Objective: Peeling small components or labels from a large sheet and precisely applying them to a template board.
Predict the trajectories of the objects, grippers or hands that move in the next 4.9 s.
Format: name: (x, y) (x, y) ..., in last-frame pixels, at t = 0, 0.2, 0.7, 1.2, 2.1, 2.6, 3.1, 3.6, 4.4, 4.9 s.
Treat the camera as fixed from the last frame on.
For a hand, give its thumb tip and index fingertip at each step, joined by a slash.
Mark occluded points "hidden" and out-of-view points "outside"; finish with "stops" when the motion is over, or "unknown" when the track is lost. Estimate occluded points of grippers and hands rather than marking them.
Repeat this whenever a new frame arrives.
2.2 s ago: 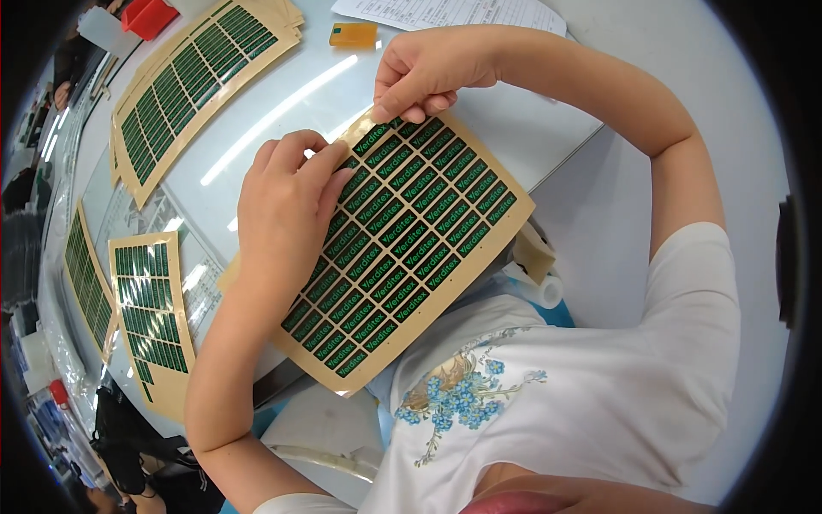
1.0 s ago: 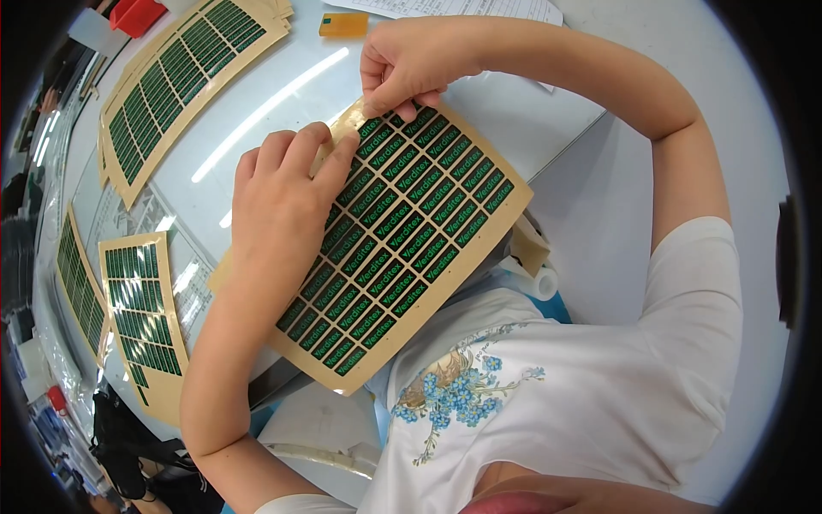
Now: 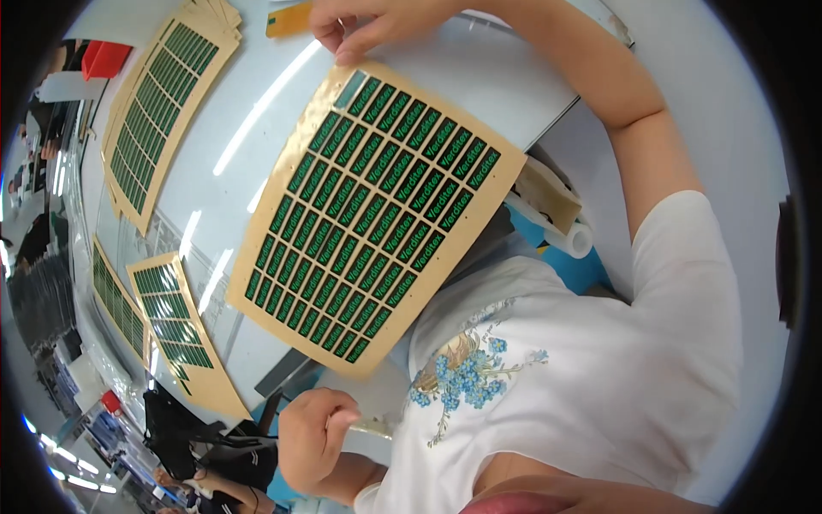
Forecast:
tan backing sheet of green Verditex labels: (363, 212) (364, 218) (325, 255) (318, 280) (321, 282) (320, 283) (320, 279) (336, 259) (330, 283) (336, 254)
left hand: (346, 407)/(343, 411) (330, 367)/(351, 365) (285, 394)/(302, 387) (272, 409)/(290, 403) (266, 420)/(284, 406) (261, 423)/(279, 408) (261, 421)/(279, 404) (311, 397)/(345, 380) (453, 310)/(435, 288) (475, 279)/(453, 245)
right hand: (353, 60)/(353, 48) (365, 64)/(363, 50) (332, 115)/(352, 110) (351, 150)/(359, 137) (357, 149)/(363, 131) (355, 149)/(364, 126) (352, 145)/(359, 125) (363, 135)/(372, 113) (403, 190)/(394, 181) (460, 186)/(445, 184)

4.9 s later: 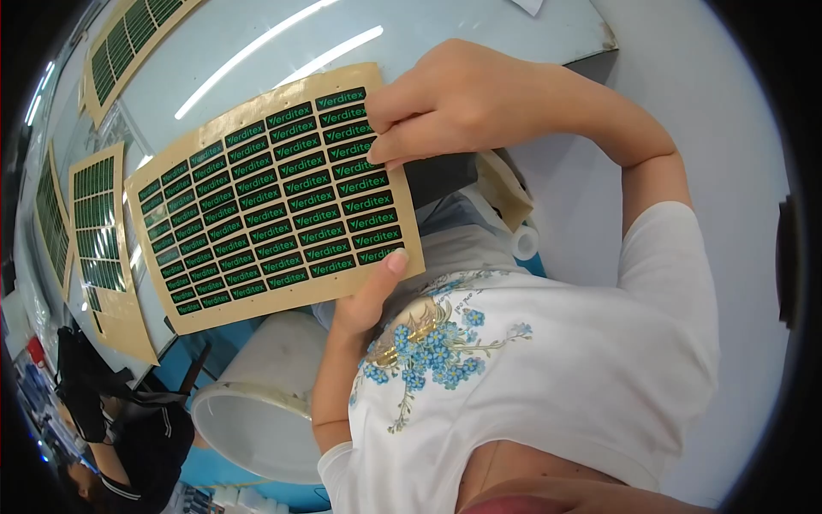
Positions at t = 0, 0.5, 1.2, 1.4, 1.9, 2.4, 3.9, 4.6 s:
tan backing sheet of green Verditex labels: (263, 199) (259, 199) (256, 203) (264, 200) (259, 197) (238, 183) stops
small green Verditex label: (356, 167) (349, 179) (340, 178) (303, 127) (337, 108) (344, 236) (322, 272) (319, 294)
left hand: (398, 260)/(385, 219) (392, 259)/(385, 233) (387, 259)/(383, 235) (394, 259)/(391, 234) (410, 302)/(412, 262) (325, 265)/(390, 256) (298, 303)/(303, 283) (298, 313)/(312, 297)
right hand: (406, 157)/(390, 150) (402, 178)/(404, 169) (378, 149)/(381, 147) (353, 110)/(351, 100) (388, 85)/(391, 75) (415, 205)/(382, 219) (370, 274)/(354, 257) (344, 302)/(361, 298)

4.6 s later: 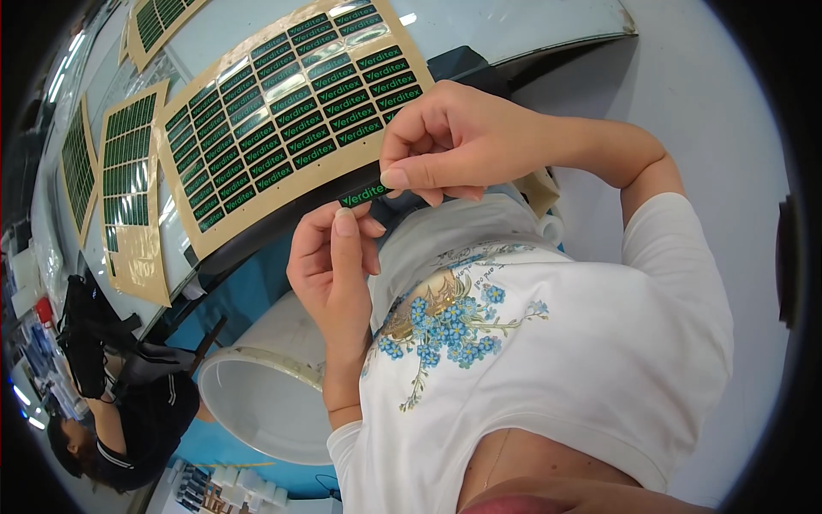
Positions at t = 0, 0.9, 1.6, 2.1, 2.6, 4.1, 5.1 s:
tan backing sheet of green Verditex labels: (285, 111) (285, 111) (285, 111) (285, 111) (285, 111) (351, 123) (352, 124)
small green Verditex label: (365, 195) (364, 242) (352, 246) (243, 376) hidden hidden hidden
left hand: (341, 213)/(356, 204) (349, 249)/(341, 235) (346, 256)/(343, 249) (239, 374)/(240, 375) (286, 374)/(284, 374) (289, 364)/(292, 369) (282, 374)/(282, 378)
right hand: (394, 187)/(408, 193) (394, 246)/(395, 241) (377, 254)/(358, 244) (403, 271)/(370, 259) (372, 254)/(347, 251) (444, 146)/(430, 209) (442, 146)/(431, 209)

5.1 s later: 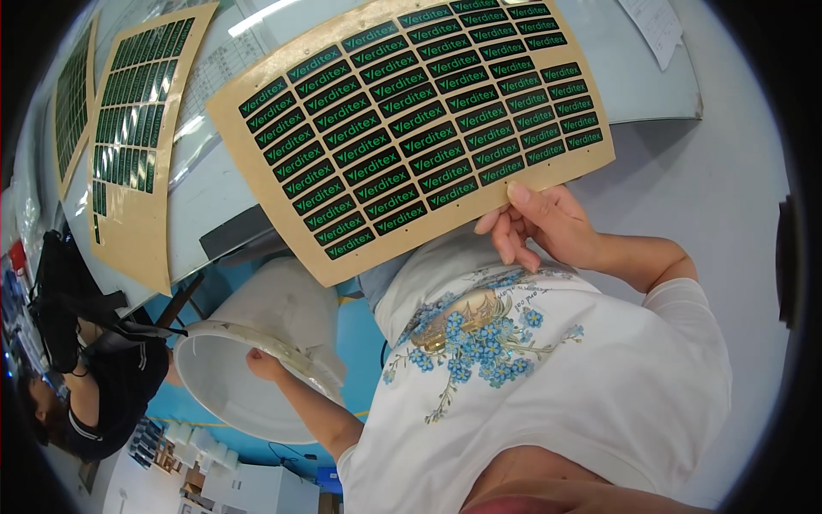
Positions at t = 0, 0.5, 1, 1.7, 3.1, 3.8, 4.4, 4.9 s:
tan backing sheet of green Verditex labels: (420, 121) (419, 119) (417, 118) (415, 119) (413, 140) (410, 154) (416, 157) (417, 155)
left hand: (258, 348)/(257, 352) (265, 340)/(264, 343) (266, 341)/(263, 345) (266, 340)/(266, 345) (262, 286)/(311, 236) (282, 267)/(309, 226) stops
right hand: (517, 178)/(484, 233) (516, 178)/(480, 233) (512, 179)/(480, 234) (511, 178)/(478, 232) (518, 173)/(504, 232) unknown

